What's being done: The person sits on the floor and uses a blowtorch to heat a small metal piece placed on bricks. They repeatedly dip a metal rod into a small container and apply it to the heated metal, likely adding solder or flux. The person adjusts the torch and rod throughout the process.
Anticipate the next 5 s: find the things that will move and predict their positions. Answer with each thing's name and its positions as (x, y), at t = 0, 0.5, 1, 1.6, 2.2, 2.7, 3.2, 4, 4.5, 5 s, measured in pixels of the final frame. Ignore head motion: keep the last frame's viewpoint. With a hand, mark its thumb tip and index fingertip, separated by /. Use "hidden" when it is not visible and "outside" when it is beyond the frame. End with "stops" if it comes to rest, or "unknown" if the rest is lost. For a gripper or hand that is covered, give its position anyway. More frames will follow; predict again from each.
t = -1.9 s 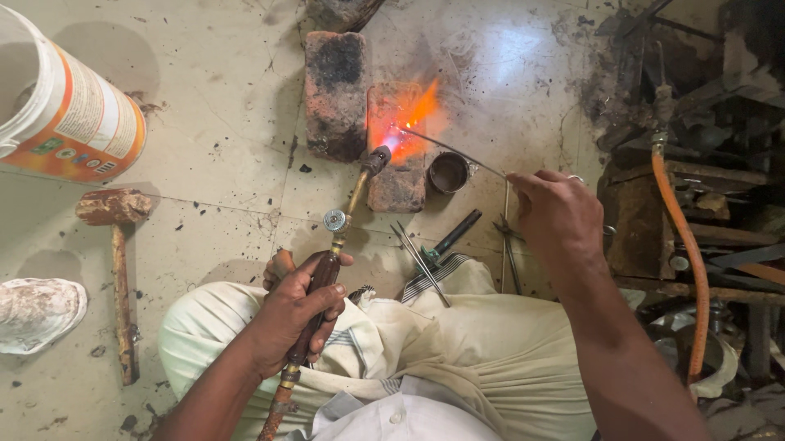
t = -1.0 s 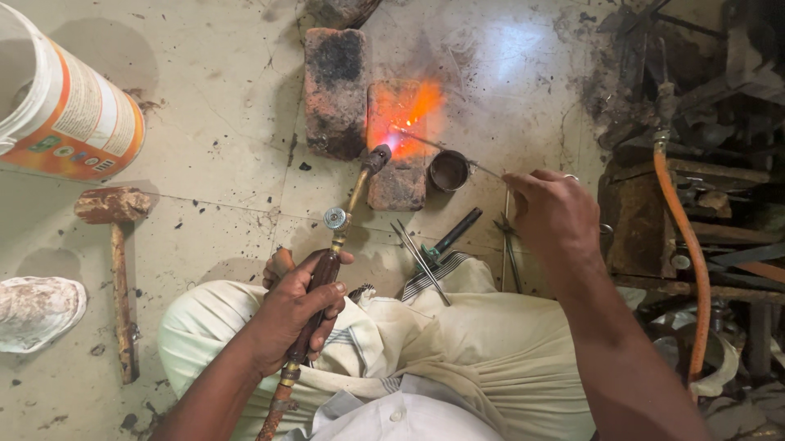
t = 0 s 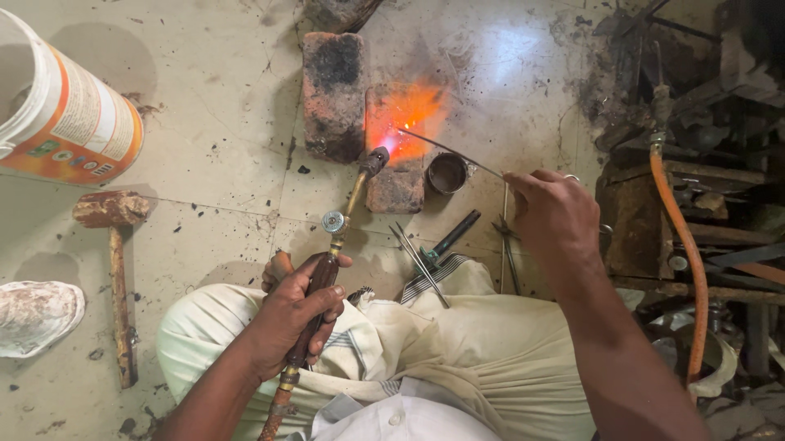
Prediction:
thin metal rod: (456, 153) (455, 152) (456, 156) (456, 153) (460, 166) (496, 189) (588, 251) (567, 226) (567, 215) (585, 196)
small dark blue-grey container: hidden hidden hidden hidden hidden (544, 208) (544, 208) (543, 186) (543, 173) (543, 161)
right hand: (516, 188)/(505, 177) (522, 194)/(509, 178) (515, 189)/(504, 179) (521, 194)/(509, 181) (524, 210)/(511, 192) (554, 240)/(549, 228) (643, 292)/(640, 281) (616, 259)/(607, 260) (603, 255)/(590, 241) (626, 232)/(625, 230)

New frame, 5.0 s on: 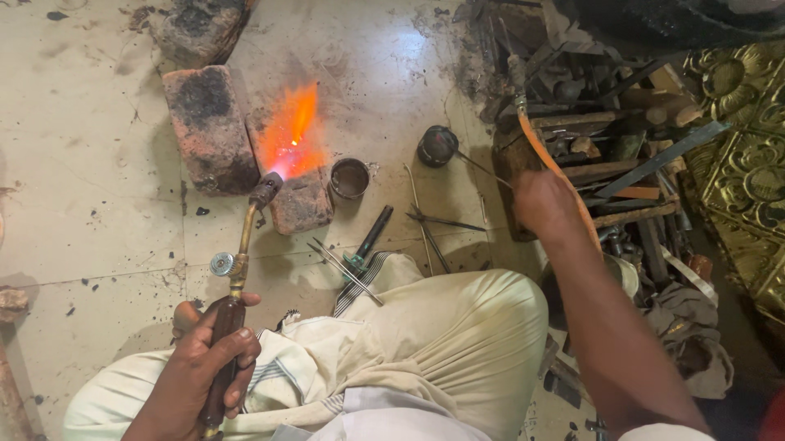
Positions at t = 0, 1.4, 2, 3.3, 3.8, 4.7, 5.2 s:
brass blowtorch with brown handle: (235, 292) (239, 290) (241, 290) (244, 289) (241, 291) (246, 287) (251, 280)
thin metal rod: (482, 168) (462, 176) (452, 178) (459, 174) (454, 178) (435, 163) (348, 186)
left hand: (254, 328)/(260, 305) (258, 327)/(266, 301) (255, 330)/(263, 307) (259, 326)/(268, 299) (258, 325)/(265, 303) (261, 323)/(268, 301) (268, 315)/(274, 290)
right hand: (523, 190)/(523, 189) (498, 203)/(498, 206) (492, 212)/(489, 222) (504, 196)/(488, 191) (493, 199)/(479, 193) (490, 218)/(476, 197) (409, 228)/(400, 208)

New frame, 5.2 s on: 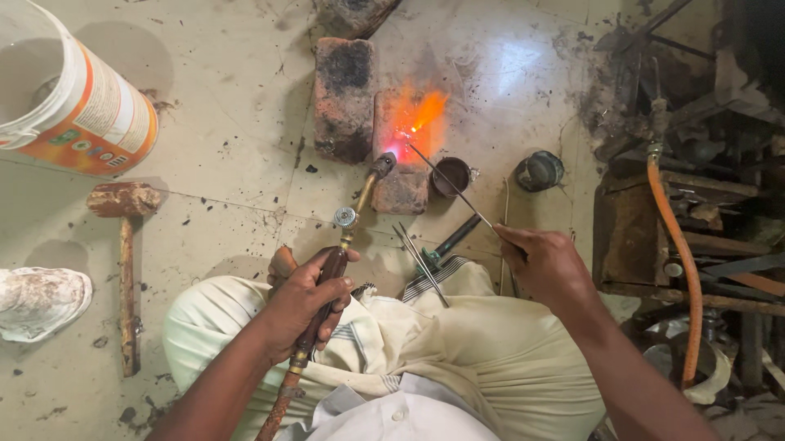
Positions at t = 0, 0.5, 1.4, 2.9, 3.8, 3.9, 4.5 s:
thin metal rod: (451, 185) (446, 177) (444, 177) (440, 169) (441, 170) (441, 173) (443, 183)
right hand: (499, 243)/(496, 221) (493, 226)/(486, 209) (490, 226)/(484, 208) (488, 221)/(483, 205) (487, 223)/(482, 208) (485, 224)/(479, 207) (481, 237)/(480, 221)

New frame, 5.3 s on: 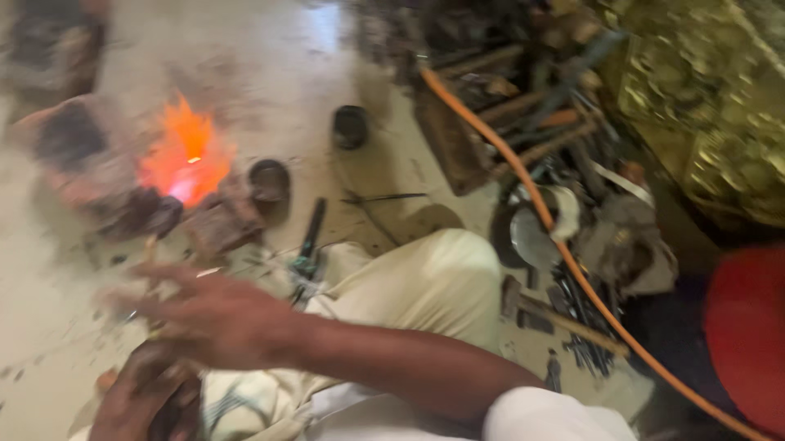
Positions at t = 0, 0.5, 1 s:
brass blowtorch with brown handle: (150, 321) (130, 304) (134, 333)
thin metal rod: (268, 230) (262, 257) hidden
left hand: (177, 361)/(178, 327) (164, 362)/(153, 332) (173, 377)/(165, 342)
right hand: (168, 357)/(124, 302) (102, 345)/(70, 314) (390, 285)/(392, 251)

